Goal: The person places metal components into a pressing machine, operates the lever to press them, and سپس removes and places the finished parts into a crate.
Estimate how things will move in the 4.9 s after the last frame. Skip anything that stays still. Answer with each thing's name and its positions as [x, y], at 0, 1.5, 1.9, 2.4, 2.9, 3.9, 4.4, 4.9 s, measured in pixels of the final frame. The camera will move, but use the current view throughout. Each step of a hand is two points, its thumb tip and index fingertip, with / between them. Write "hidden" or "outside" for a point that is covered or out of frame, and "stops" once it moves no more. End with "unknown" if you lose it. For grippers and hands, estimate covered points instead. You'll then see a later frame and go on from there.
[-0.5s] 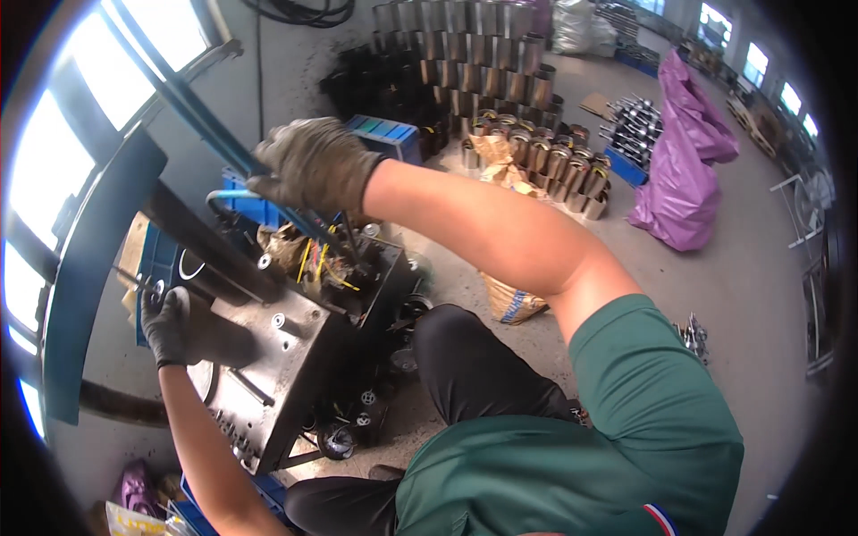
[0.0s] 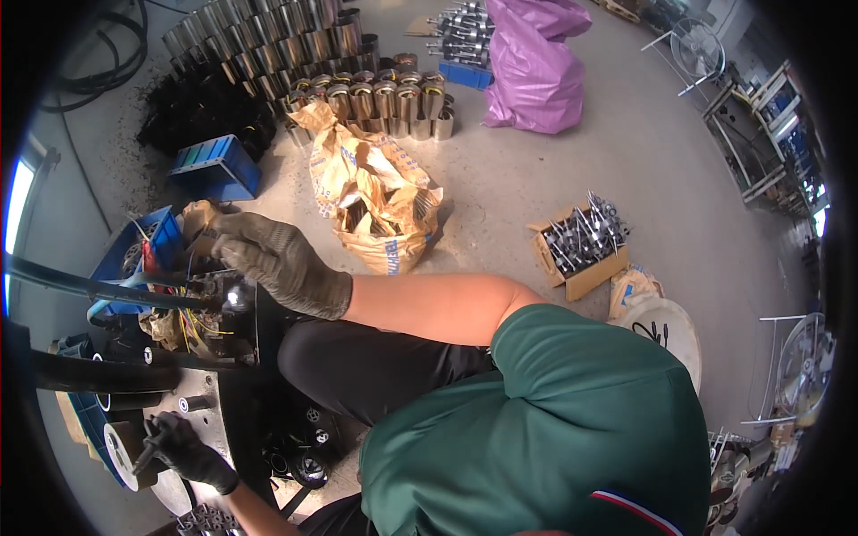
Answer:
metal shaft with disc: hidden hidden hidden hidden [214, 519] [200, 445] [207, 440] [188, 485]
left hand: [158, 441]/[147, 424] [259, 458]/[244, 446] [212, 500]/[207, 497] outside [203, 526]/[202, 522] [212, 442]/[201, 438] [216, 436]/[211, 441] [201, 482]/[188, 470]
right hand: [223, 260]/[211, 240] [630, 208]/[625, 212] [531, 136]/[524, 138] [258, 371]/[236, 375] [194, 395]/[184, 388] [108, 433]/[101, 425] [165, 452]/[151, 445] [257, 322]/[237, 298]

